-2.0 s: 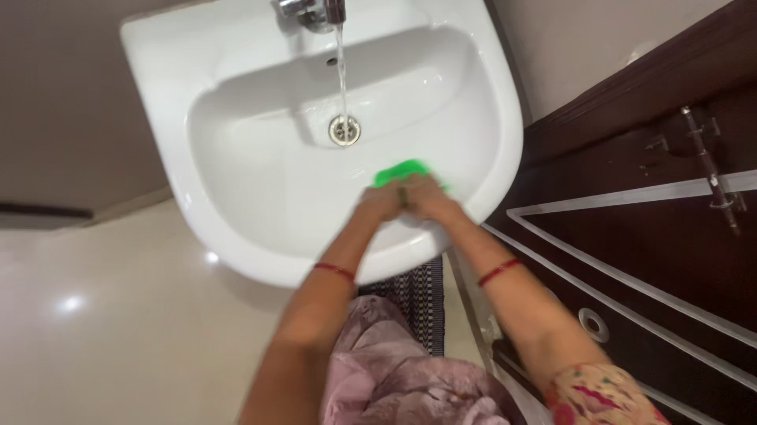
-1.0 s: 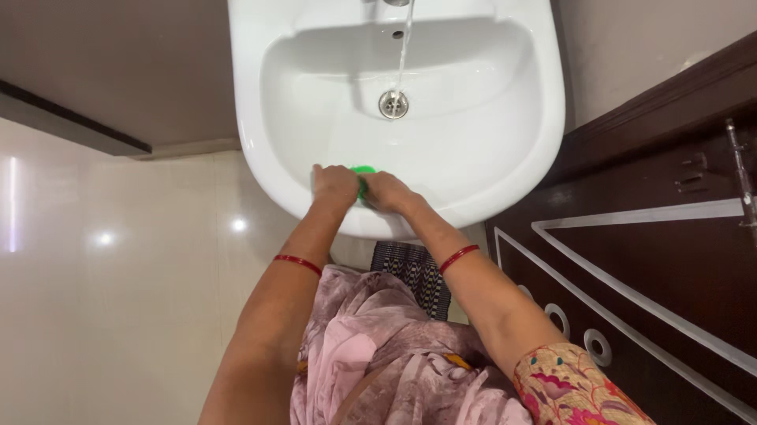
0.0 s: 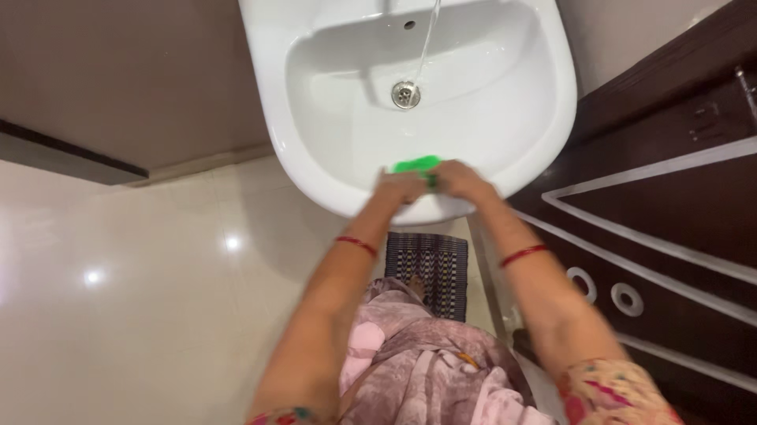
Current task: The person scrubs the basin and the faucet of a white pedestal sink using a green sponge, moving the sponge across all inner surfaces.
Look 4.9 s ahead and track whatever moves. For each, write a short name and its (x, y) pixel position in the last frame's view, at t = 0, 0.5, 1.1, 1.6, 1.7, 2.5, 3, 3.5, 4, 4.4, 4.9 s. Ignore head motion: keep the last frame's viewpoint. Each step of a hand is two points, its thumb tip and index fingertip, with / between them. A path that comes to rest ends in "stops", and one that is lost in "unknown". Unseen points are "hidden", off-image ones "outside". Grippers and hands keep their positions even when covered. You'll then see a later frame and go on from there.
green sponge: (418, 169) (368, 159) (373, 168) (409, 173) (389, 170) (372, 157) (419, 165) (428, 157) (474, 100) (495, 55) (497, 134)
left hand: (423, 180)/(418, 182) (365, 174)/(361, 184) (355, 182)/(354, 189) (397, 188)/(395, 196) (382, 185)/(377, 195) (375, 182)/(367, 169) (422, 184)/(414, 171) (426, 176)/(419, 160) (472, 124)/(465, 105) (488, 85)/(482, 64) (483, 154)/(487, 136)
right hand: (434, 182)/(429, 179) (396, 180)/(380, 168) (389, 179)/(382, 175) (426, 185)/(421, 184) (402, 186)/(402, 184) (387, 184)/(384, 165) (430, 188)/(428, 170) (433, 181)/(435, 159) (477, 133)/(480, 101) (501, 85)/(498, 54) (490, 161)/(497, 138)

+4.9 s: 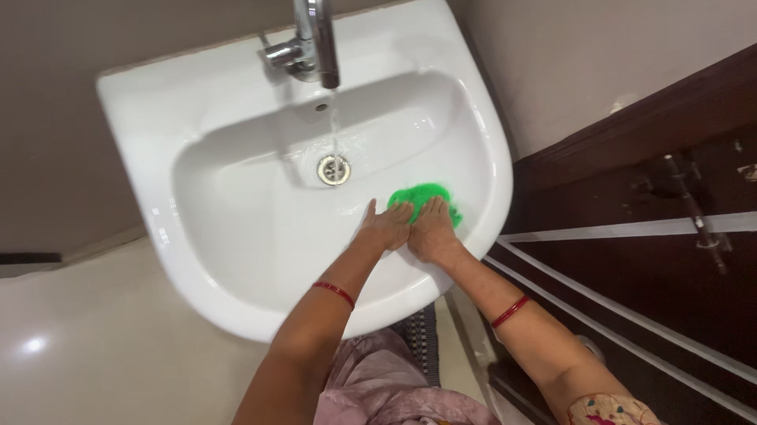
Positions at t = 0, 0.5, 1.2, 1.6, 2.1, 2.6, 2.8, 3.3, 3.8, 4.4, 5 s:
green sponge: (422, 202) (422, 163) (408, 88) (381, 118) (382, 108) (267, 161) (298, 164) (347, 161) (313, 213) (268, 208) (322, 226)
left hand: (409, 225)/(413, 203) (408, 186)/(411, 165) (397, 107)/(399, 106) (378, 138)/(380, 131) (370, 128)/(373, 129) (278, 188)/(272, 178) (300, 195)/(294, 179) (336, 202)/(336, 175) (328, 225)/(322, 204) (291, 237)/(284, 217) (332, 245)/(330, 244)
right hand: (417, 231)/(423, 205) (422, 190)/(425, 171) (414, 109)/(410, 88) (396, 127)/(388, 116) (390, 125)/(385, 114) (274, 200)/(267, 164) (311, 191)/(305, 163) (338, 188)/(344, 151) (332, 229)/(328, 216) (291, 239)/(281, 211) (339, 250)/(332, 235)

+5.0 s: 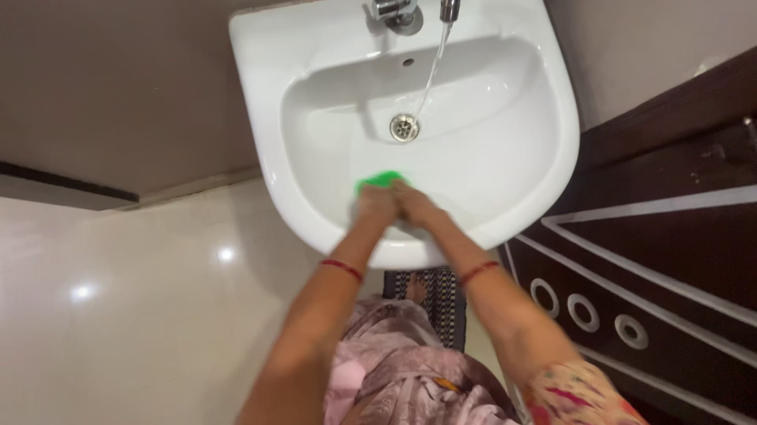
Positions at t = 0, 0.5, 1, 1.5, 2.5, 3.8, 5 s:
green sponge: (381, 184) (417, 198) (374, 192) (345, 179) (400, 165) (348, 145) (349, 157)
left hand: (389, 203)/(384, 204) (406, 214)/(406, 209) (368, 219)/(366, 217) (346, 203)/(341, 191) (394, 195)/(388, 171) (361, 178)/(344, 152) (372, 200)/(349, 170)
right hand: (396, 207)/(390, 194) (427, 209)/(424, 202) (384, 212)/(378, 206) (371, 210)/(344, 190) (421, 197)/(397, 174) (366, 184)/(347, 155) (371, 203)/(348, 170)

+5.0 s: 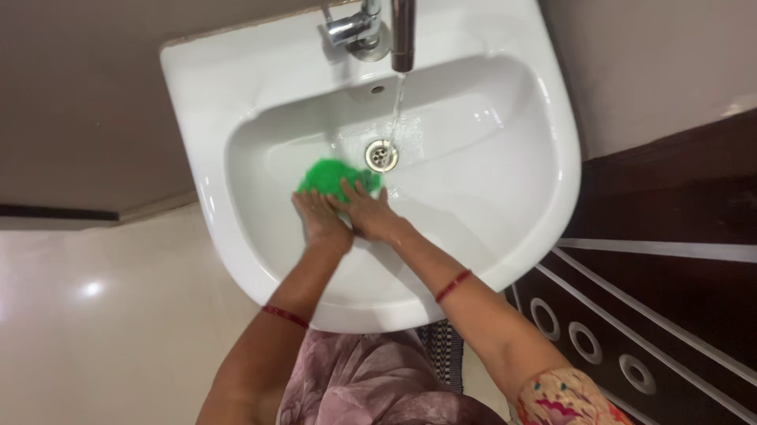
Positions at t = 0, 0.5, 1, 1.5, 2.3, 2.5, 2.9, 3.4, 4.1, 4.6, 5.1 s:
green sponge: (331, 182) (438, 131) (325, 189) (382, 114) (351, 195) (363, 212) (483, 173) (443, 109) (345, 180) (454, 158) (365, 115)
left hand: (353, 230)/(332, 195) (440, 177)/(422, 141) (349, 229)/(334, 208) (401, 165)/(375, 125) (371, 242)/(351, 198) (379, 261)/(367, 219) (490, 212)/(476, 180) (441, 144)/(428, 112) (354, 205)/(346, 195) (452, 202)/(439, 167) (363, 156)/(347, 128)
right hand: (353, 233)/(331, 196) (435, 183)/(429, 144) (347, 223)/(334, 211) (388, 162)/(372, 125) (358, 243)/(344, 204) (379, 249)/(361, 226) (491, 200)/(490, 193) (443, 146)/(436, 111) (358, 215)/(347, 194) (456, 199)/(444, 167) (376, 152)/(359, 124)

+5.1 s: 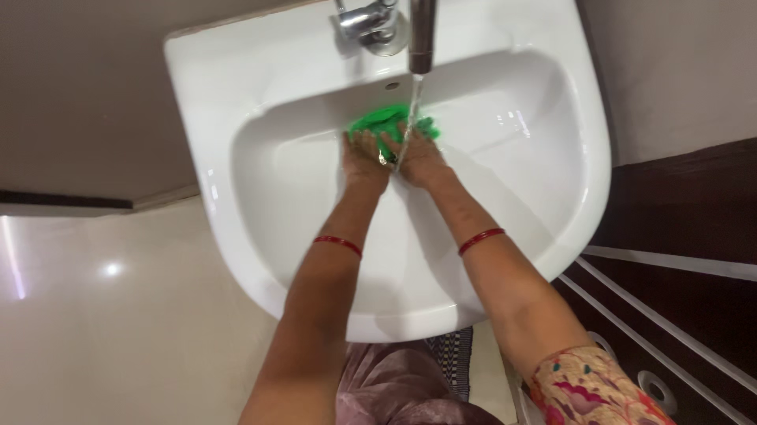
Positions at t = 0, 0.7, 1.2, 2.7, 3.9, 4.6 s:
green sponge: (389, 125) (428, 206) (475, 121) (378, 246) (369, 243) (342, 214)
left hand: (386, 166)/(370, 138) (436, 249)/(420, 216) (466, 163)/(461, 129) (380, 257)/(372, 246) (368, 257)/(360, 255) (348, 252)/(340, 229)
right hand: (400, 163)/(383, 134) (439, 225)/(427, 217) (468, 164)/(474, 130) (382, 263)/(390, 253) (390, 265)/(375, 257) (365, 252)/(340, 229)

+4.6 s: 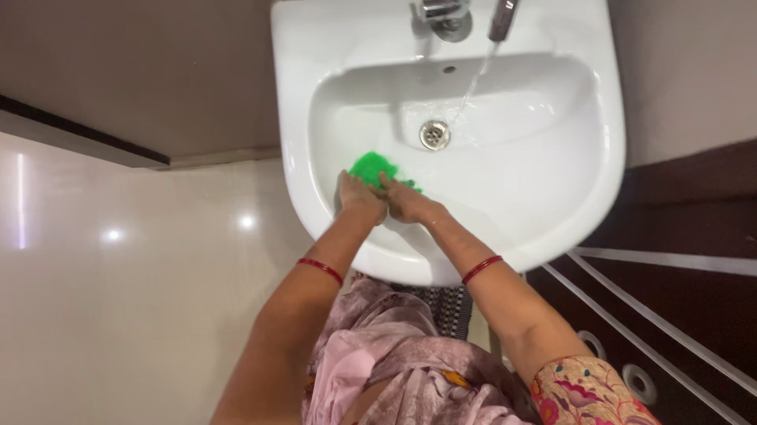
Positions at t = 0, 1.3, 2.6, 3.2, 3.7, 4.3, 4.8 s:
green sponge: (375, 171) (397, 127) (438, 144) (443, 129) (472, 140) (393, 131) (514, 150)
left hand: (379, 205)/(371, 186) (414, 171)/(400, 137) (441, 209)/(431, 154) (444, 176)/(435, 153) (463, 177)/(459, 149) (400, 180)/(394, 144) (505, 200)/(501, 166)
right hand: (393, 208)/(371, 186) (414, 171)/(396, 135) (438, 196)/(433, 151) (443, 168)/(436, 144) (471, 176)/(469, 147) (424, 169)/(394, 142) (516, 187)/(504, 156)

